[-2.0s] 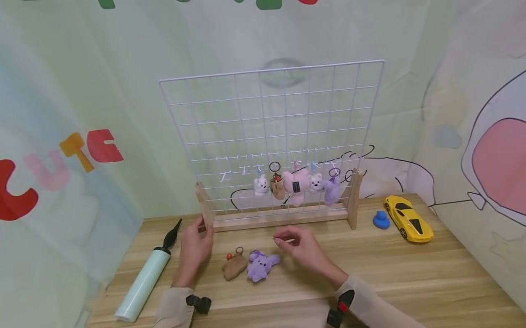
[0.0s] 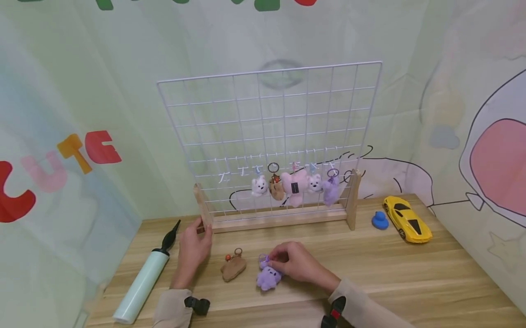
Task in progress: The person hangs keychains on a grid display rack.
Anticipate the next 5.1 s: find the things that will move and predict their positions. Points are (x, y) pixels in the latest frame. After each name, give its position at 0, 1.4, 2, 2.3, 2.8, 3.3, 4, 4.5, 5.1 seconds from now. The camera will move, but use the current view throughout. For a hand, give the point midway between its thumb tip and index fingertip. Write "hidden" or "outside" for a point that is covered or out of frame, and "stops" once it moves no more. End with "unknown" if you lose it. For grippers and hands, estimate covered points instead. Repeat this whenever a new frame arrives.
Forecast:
purple plush bunny keychain: (268, 276) (270, 264) (270, 272) (270, 274) (270, 268) (271, 254) (264, 235) (257, 218) (248, 201)
right hand: (259, 261) (262, 247) (254, 259) (253, 264) (261, 245) (261, 232) (253, 218) (244, 200) (237, 184)

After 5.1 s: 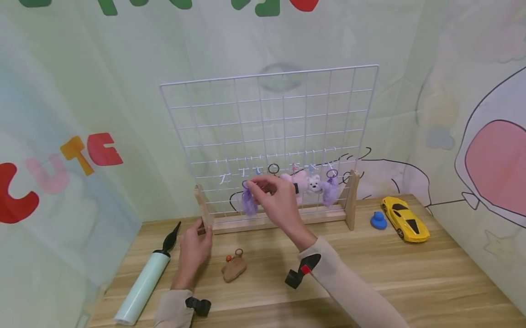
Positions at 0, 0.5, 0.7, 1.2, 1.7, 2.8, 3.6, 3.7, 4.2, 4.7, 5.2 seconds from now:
brown plush keychain: (234, 268) (234, 268) (234, 268) (234, 268) (234, 268) (234, 268) (234, 268) (234, 268) (235, 268) (235, 264) (230, 257)
left hand: (201, 220) (201, 221) (200, 220) (201, 220) (201, 221) (200, 221) (228, 248) (229, 251) (227, 254) (226, 248) (222, 243)
right hand: (238, 185) (236, 181) (235, 181) (238, 182) (248, 208) (343, 206) stops

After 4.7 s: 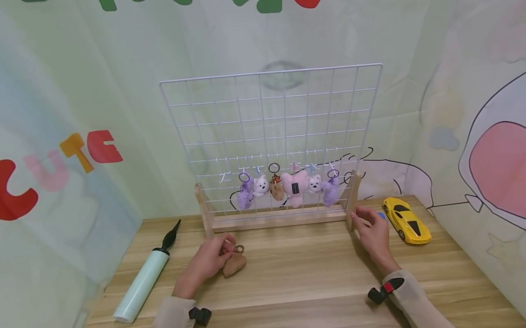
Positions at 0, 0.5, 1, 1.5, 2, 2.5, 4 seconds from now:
brown plush keychain: (234, 263) (229, 257) (229, 257) (234, 242) (229, 230) (233, 216) (229, 199)
left hand: (225, 248) (222, 242) (222, 239) (221, 232) (218, 221) (219, 207) (215, 189)

